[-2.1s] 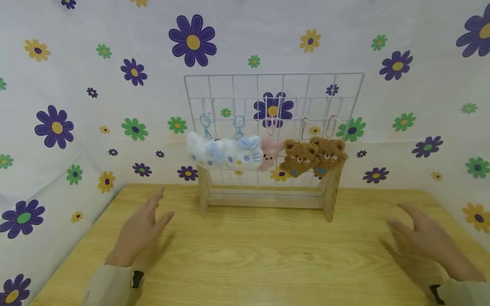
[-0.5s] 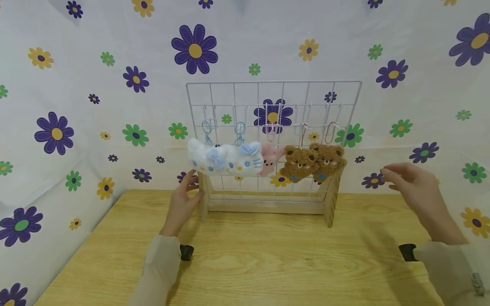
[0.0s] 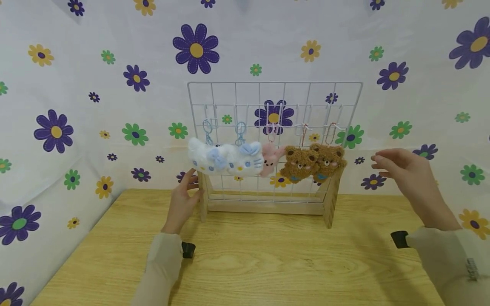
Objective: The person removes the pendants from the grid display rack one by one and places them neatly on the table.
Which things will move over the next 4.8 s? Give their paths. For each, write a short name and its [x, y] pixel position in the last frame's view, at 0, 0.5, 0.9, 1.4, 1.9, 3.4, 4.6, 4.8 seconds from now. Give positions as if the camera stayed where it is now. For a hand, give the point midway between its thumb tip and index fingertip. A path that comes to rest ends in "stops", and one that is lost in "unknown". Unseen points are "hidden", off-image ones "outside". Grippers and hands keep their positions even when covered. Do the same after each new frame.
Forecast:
right hand: [371, 157] [364, 144] [361, 141] [354, 135] [347, 132] [339, 127] stops

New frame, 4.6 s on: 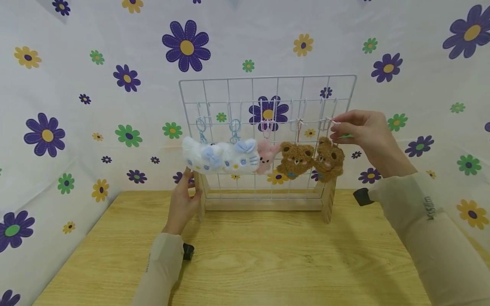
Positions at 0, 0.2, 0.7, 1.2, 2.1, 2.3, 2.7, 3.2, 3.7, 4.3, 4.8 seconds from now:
brown plush bear pendant: [329, 159] [330, 160] [333, 162] [335, 163] [339, 175] [340, 179] [345, 189] [351, 202] [354, 212] [359, 223] [363, 232]
right hand: [331, 124] [332, 124] [335, 124] [336, 125] [343, 136] [345, 141] [347, 151] [352, 167] [355, 177] [361, 189] [364, 199]

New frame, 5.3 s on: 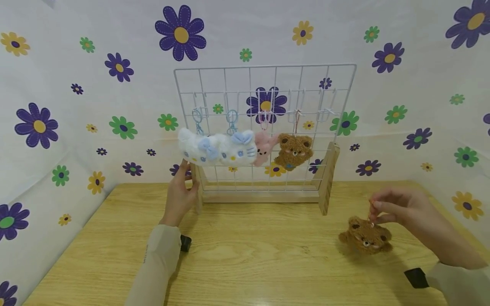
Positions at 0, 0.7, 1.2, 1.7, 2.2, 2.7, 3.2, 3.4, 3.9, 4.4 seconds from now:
brown plush bear pendant: [365, 235] [361, 238] [355, 239] [352, 240] stops
right hand: [369, 202] [360, 197] [351, 198] [344, 199] [348, 186] [352, 171] [348, 161] [343, 156] [332, 150] [327, 142]

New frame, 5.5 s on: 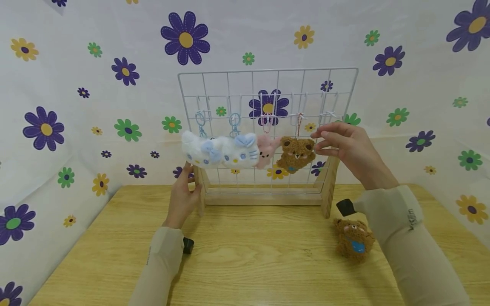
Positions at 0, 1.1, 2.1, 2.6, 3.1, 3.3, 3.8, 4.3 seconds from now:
brown plush bear pendant: [296, 154] [296, 154] [302, 160] [304, 160] [301, 161] [301, 161] [306, 163] [307, 170]
right hand: [315, 132] [304, 124] [298, 133] [301, 133] [302, 133] [303, 134] [307, 133] [308, 140]

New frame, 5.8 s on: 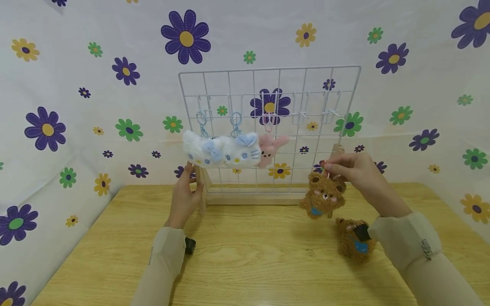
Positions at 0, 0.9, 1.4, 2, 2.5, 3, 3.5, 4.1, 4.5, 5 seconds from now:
brown plush bear pendant: [324, 195] [329, 207] [333, 221] [328, 233] [322, 232] stops
right hand: [322, 166] [325, 178] [323, 191] [319, 203] [321, 201] [321, 171] [313, 159] [301, 145] [295, 140] [288, 134]

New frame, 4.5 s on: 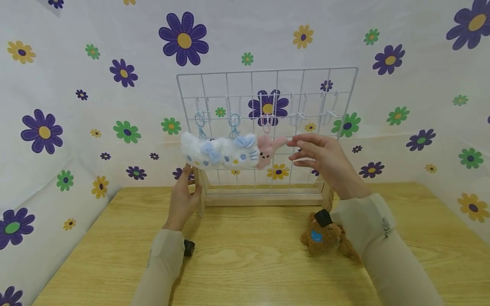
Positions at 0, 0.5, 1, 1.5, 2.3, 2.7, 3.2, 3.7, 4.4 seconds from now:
pink plush bunny pendant: [266, 151] [266, 151] [266, 151] [266, 151] [265, 152] [266, 151] [268, 151] [270, 161] [268, 168]
right hand: [293, 141] [286, 135] [282, 130] [277, 126] [269, 124] [268, 125] [268, 126] stops

